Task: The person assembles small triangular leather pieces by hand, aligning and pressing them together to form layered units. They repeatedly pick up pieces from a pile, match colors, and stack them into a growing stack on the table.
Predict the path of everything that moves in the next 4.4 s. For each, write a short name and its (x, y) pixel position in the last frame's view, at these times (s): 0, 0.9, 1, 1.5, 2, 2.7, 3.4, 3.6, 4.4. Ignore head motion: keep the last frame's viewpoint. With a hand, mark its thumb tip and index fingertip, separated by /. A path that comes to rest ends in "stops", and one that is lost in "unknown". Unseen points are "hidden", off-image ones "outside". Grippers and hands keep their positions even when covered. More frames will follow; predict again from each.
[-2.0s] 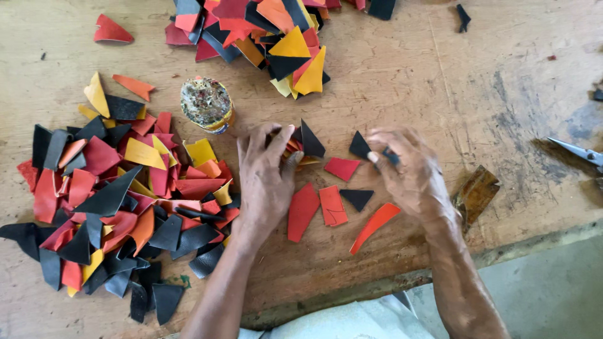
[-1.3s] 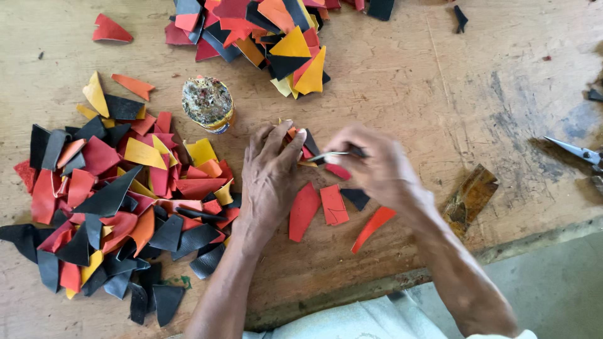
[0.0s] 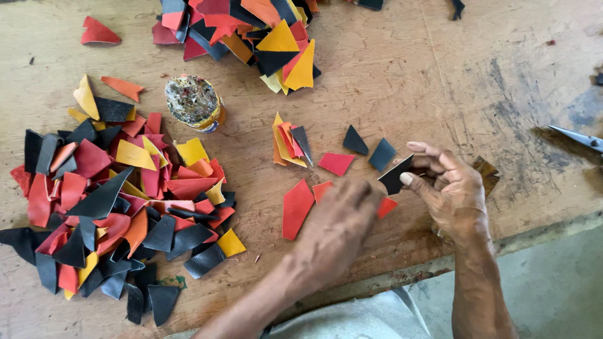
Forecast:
crimson four-sided leather piece: (336, 164) (336, 164) (336, 164) (336, 164) (336, 164) (336, 164) (332, 170) (335, 170) (345, 176)
small black leather triangle: (301, 143) (301, 141) (304, 147) (332, 149) (346, 167) (299, 169) (281, 157) (291, 162) (316, 178)
black leather piece with pale edge: (396, 175) hidden hidden hidden hidden (395, 184) (405, 167) stops
left hand: (359, 212)/(377, 194) (298, 162)/(298, 131) (296, 160)/(297, 130) (296, 161)/(297, 131) (282, 164)/(298, 128) (299, 175)/(301, 155) (277, 160)/(275, 139) (287, 166)/(287, 142) (313, 182)/(317, 161)
right hand: (402, 179)/(411, 146) (311, 151)/(318, 148) (315, 150)/(320, 147) (342, 145)/(353, 136) (357, 166)/(360, 147) (378, 183)/(385, 153) (341, 177)/(342, 159) (341, 171)/(341, 166) (357, 176)/(358, 163)

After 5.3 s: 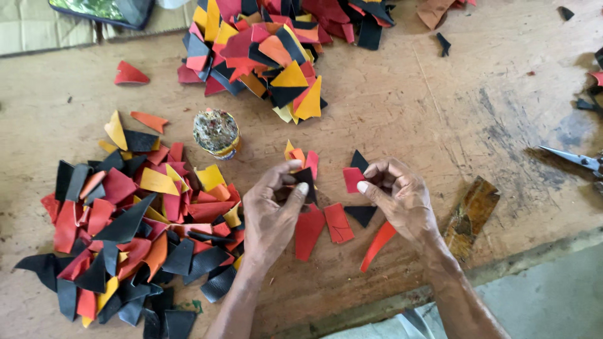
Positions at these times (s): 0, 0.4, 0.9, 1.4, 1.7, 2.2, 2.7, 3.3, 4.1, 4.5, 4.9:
crimson four-sided leather piece: (354, 180) (340, 183) (353, 198) (355, 196) (355, 193) (347, 190) (344, 189) (344, 189) (331, 185) (340, 189) (346, 193)
small black leather triangle: (305, 184) (298, 179) (325, 193) (320, 194) (330, 187) (325, 186) (329, 187) (328, 188) (312, 178) (321, 183) (328, 186)
black leather piece with pale edge: (407, 179) (407, 179) (407, 179) (407, 179) (407, 179) (407, 179) (407, 179) (407, 179) (407, 179) (402, 195) (409, 178)
left hand: (304, 187)/(300, 164) (296, 184)/(295, 165) (324, 197)/(321, 173) (319, 201)/(322, 177) (321, 196)/(312, 178) (322, 193)/(322, 176) (324, 194)/(328, 177) (303, 175)/(326, 175) (320, 190)/(313, 172) (330, 196)/(323, 178) (335, 200)/(331, 184)
right hand: (360, 184)/(365, 175) (351, 183)/(349, 176) (355, 201)/(354, 185) (357, 198)/(353, 183) (358, 197)/(354, 179) (353, 208)/(351, 177) (350, 211)/(347, 176) (364, 192)/(352, 171) (433, 176)/(441, 164) (401, 189)/(404, 187) (356, 200)/(355, 184)

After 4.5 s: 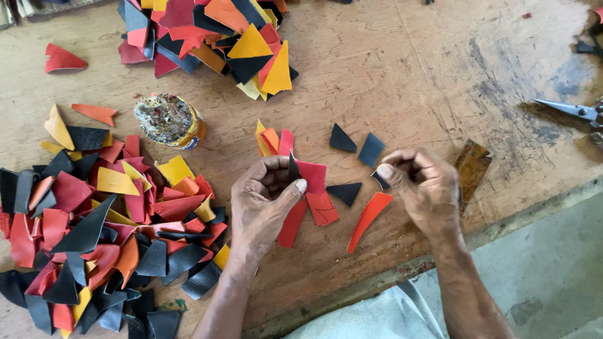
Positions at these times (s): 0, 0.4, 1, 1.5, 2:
crimson four-sided leather piece: (312, 176) (319, 180) (356, 172) (371, 173) (361, 173)
small black leather triangle: (293, 169) (301, 171) (311, 165) (336, 165) (331, 178)
black leather piece with pale edge: (382, 178) (390, 156) hidden hidden hidden
left hand: (304, 183)/(295, 163) (310, 187)/(304, 170) (309, 177)/(312, 161) (334, 200)/(339, 180) (327, 200)/(335, 185)
right hand: (382, 168)/(386, 165) (333, 185)/(332, 166) (368, 175)/(366, 160) (383, 178)/(381, 163) (372, 177)/(369, 164)

